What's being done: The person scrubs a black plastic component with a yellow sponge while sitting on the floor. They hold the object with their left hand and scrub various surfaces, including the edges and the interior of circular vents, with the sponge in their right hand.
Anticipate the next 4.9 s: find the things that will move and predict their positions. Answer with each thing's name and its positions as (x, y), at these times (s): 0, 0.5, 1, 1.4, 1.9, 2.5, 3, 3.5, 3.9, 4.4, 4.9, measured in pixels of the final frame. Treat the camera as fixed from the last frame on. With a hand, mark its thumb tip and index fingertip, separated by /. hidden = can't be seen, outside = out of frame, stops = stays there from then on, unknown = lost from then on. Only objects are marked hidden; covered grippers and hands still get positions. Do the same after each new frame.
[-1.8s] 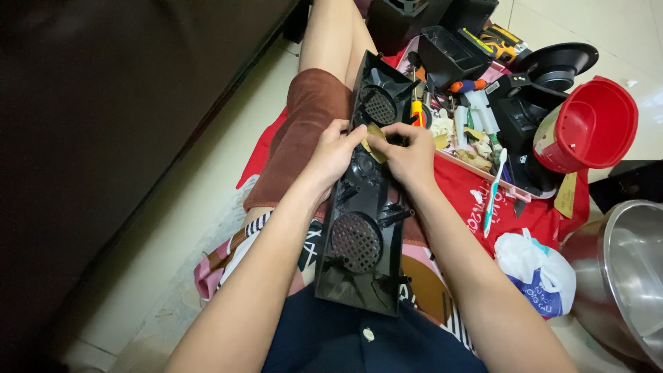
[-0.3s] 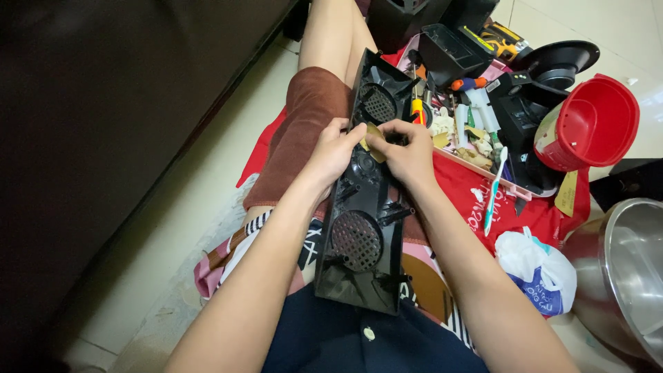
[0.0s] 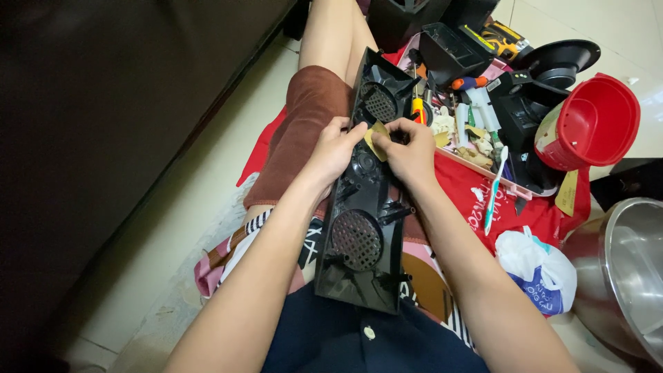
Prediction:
long black plastic speaker panel: (369, 176) (369, 176) (368, 177) (367, 179) (363, 152) (364, 157) (363, 159) (363, 158) (364, 160) (366, 162) (366, 167)
small thin yellow scrubbing pad: (377, 140) (374, 140) (371, 141) (372, 142) (403, 136) (403, 128) (401, 142) (410, 123) (409, 126) (395, 142) (400, 145)
left hand: (364, 123)/(352, 121) (364, 122)/(352, 121) (362, 123)/(352, 123) (370, 125)/(357, 126) (350, 103)/(342, 100) (357, 110)/(347, 104) (357, 111)/(346, 106) (358, 111)/(345, 106) (355, 113)/(344, 108) (359, 113)/(347, 110) (365, 117)/(354, 113)
right hand: (377, 137)/(383, 133) (371, 136)/(376, 131) (367, 138)/(375, 132) (367, 140)/(374, 134) (398, 128)/(405, 127) (399, 124)/(409, 124) (405, 145)/(410, 158) (419, 121)/(414, 141) (422, 126)/(427, 122) (406, 139)/(407, 128) (412, 145)/(414, 134)

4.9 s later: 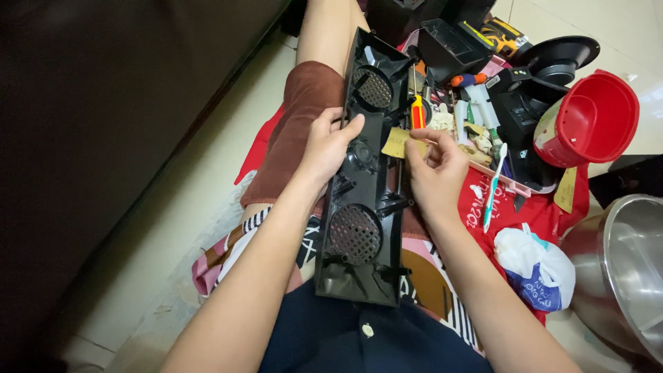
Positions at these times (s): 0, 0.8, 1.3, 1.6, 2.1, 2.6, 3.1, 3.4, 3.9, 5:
long black plastic speaker panel: (366, 166) (365, 166) (365, 168) (364, 169) (362, 165) (358, 151) stops
small thin yellow scrubbing pad: (400, 144) (398, 141) (393, 148) (397, 145) (399, 147) (412, 138) (398, 151) (401, 146) (403, 157) (394, 158)
left hand: (364, 116)/(353, 111) (368, 118)/(355, 114) (370, 121)/(354, 116) (370, 121)/(355, 117) (365, 118)/(348, 112) (347, 104)/(334, 101) stops
right hand: (411, 144)/(414, 132) (408, 138)/(416, 131) (403, 144)/(410, 137) (408, 142)/(413, 136) (413, 143)/(418, 138) (426, 136)/(432, 134) (408, 148)/(415, 141) (411, 147)/(418, 140) (417, 151)/(416, 142) (408, 154)/(406, 142)

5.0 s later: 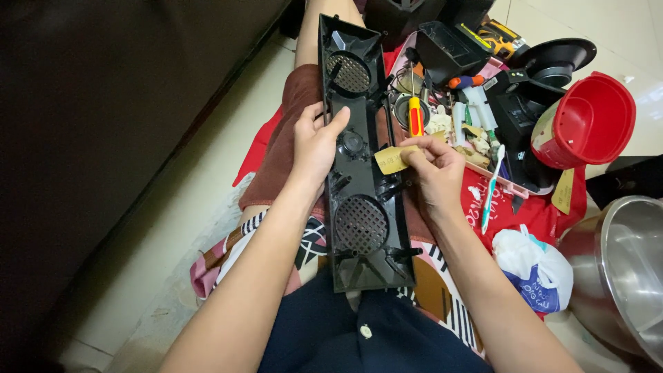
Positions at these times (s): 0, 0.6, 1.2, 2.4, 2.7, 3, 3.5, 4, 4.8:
small thin yellow scrubbing pad: (393, 160) (386, 167) (392, 163) (392, 164) (390, 167) (388, 167) (388, 168) stops
right hand: (407, 155)/(405, 143) (390, 153)/(395, 151) (397, 151)/(401, 147) (395, 153)/(401, 145) (392, 158)/(401, 152) (392, 158)/(401, 152) (392, 159)/(400, 154) stops

